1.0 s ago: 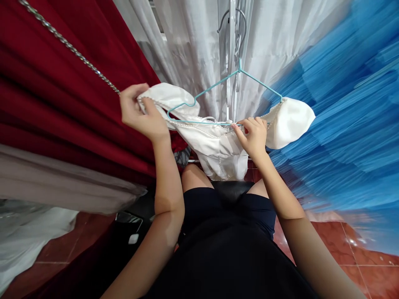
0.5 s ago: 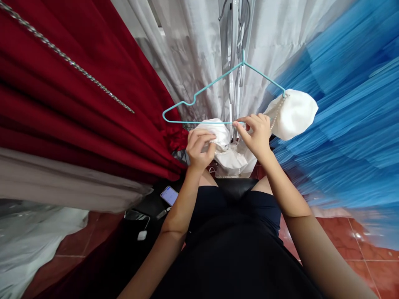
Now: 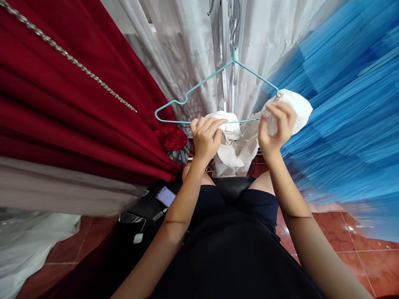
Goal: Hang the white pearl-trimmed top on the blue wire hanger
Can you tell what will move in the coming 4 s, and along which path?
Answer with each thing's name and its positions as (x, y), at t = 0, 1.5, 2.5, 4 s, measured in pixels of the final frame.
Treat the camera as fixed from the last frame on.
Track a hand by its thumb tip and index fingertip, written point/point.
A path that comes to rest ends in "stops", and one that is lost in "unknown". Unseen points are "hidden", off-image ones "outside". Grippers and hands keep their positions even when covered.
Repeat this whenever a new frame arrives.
white pearl-trimmed top: (236, 149) (229, 147) (223, 154) (238, 150)
left hand: (219, 127)/(228, 123) (214, 139)/(218, 130) (206, 113)/(207, 100) (224, 125)/(235, 125)
right hand: (262, 116)/(263, 102) (242, 127)/(239, 124) (245, 127)/(243, 127) (282, 91)/(288, 90)

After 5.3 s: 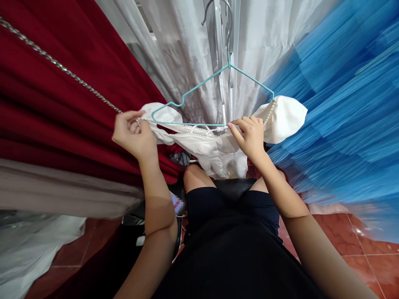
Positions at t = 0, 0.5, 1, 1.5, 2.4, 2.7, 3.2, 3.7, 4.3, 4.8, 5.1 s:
white pearl-trimmed top: (217, 148) (224, 155) (233, 153) (241, 150) (224, 149) (216, 162) (212, 156) (227, 156) (239, 145) (234, 149) (233, 151)
left hand: (143, 118)/(145, 114) (201, 129)/(207, 126) (209, 129)/(215, 127) (211, 128)/(217, 126) (207, 139)/(210, 134) (171, 143)/(161, 136) (176, 96)/(161, 80) (225, 124)/(228, 126) (222, 126)/(227, 129) stops
right hand: (228, 123)/(230, 127) (228, 124)/(229, 127) (266, 107)/(271, 92) (311, 108)/(306, 105) (240, 126)/(237, 127) (240, 125)/(238, 126) (240, 128)/(237, 129) (241, 128)/(237, 126) (311, 116)/(322, 109) (282, 100)/(283, 92) (285, 109)/(288, 95)

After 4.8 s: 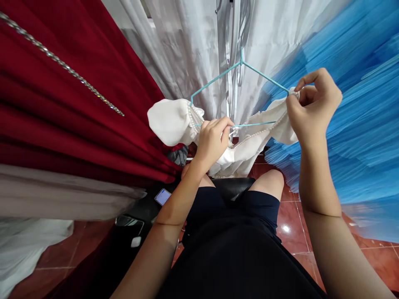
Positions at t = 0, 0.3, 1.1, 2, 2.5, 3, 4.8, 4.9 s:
white pearl-trimmed top: (240, 152) (238, 153) (235, 160) (218, 144) (239, 156) (243, 152) (217, 162) (216, 160)
left hand: (227, 127)/(233, 131) (227, 126)/(231, 130) (224, 127)/(232, 127) (137, 96)/(145, 94) (222, 136)/(229, 131) (224, 130)/(235, 125) unknown
right hand: (293, 102)/(297, 95) (294, 111)/(298, 98) (231, 125)/(232, 127) (232, 122)/(235, 127) (231, 123)/(234, 126) (278, 110)/(286, 98) (245, 128)/(244, 128) (245, 128)/(244, 128)

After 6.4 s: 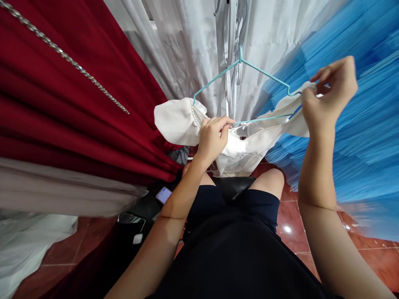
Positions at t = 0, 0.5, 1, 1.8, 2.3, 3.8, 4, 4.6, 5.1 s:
white pearl-trimmed top: (242, 148) (234, 154) (228, 148) (228, 152) (242, 150) (235, 148) (230, 151) (212, 156) (232, 156)
left hand: (226, 125)/(235, 126) (226, 125)/(235, 123) (189, 111)/(192, 98) (205, 137)/(207, 135) (227, 131)/(232, 125) (221, 129)/(233, 120) (196, 140)/(199, 129) (158, 94)/(160, 77) (231, 126)/(240, 125)
right hand: (309, 90)/(321, 84) (234, 118)/(233, 120) (232, 121)/(231, 125) (230, 122)/(229, 125) (265, 112)/(267, 101) (249, 126)/(241, 123) (250, 126)/(243, 123) (250, 130)/(240, 125) (250, 135)/(241, 125)

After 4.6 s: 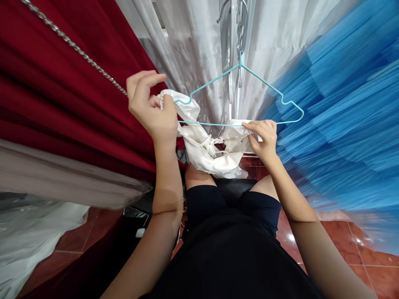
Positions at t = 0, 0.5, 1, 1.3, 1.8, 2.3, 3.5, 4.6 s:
white pearl-trimmed top: (213, 155) (232, 156) (245, 152) (249, 147) (241, 148) (234, 152) (241, 155) (249, 151)
left hand: (166, 95)/(168, 80) (232, 127)/(242, 127) (233, 128)/(244, 127) (235, 129)/(248, 127) (233, 126)/(243, 126) (226, 122)/(231, 115) (228, 133)/(230, 138) (228, 130)/(236, 130)
right hand: (251, 132)/(242, 126) (251, 136)/(243, 126) (306, 128)/(323, 122) (331, 108)/(365, 88) (258, 105)/(264, 95) (242, 122)/(238, 125) (237, 124)/(236, 127) (322, 112)/(316, 106)

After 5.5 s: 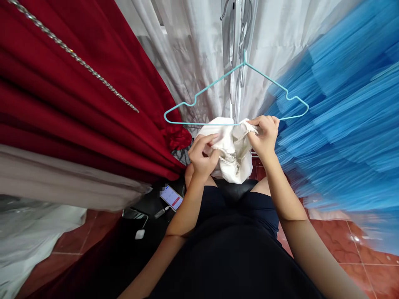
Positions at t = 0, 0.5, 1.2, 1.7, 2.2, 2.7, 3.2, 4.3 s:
white pearl-trimmed top: (232, 151) (216, 159) (219, 157) (225, 156) (240, 156) (247, 148) (247, 150) (231, 150)
left hand: (214, 144)/(217, 134) (169, 95)/(160, 90) (187, 105)/(183, 95) (217, 112)/(218, 107) (241, 125)/(245, 127) (239, 126)/(244, 128) (240, 127)/(245, 129) (206, 110)/(200, 94)
right hand: (249, 129)/(248, 130) (255, 127)/(255, 129) (254, 127)/(254, 128) (251, 125)/(250, 126) (292, 132)/(294, 121) (321, 100)/(329, 94) (314, 98)/(329, 89) (237, 121)/(238, 128)

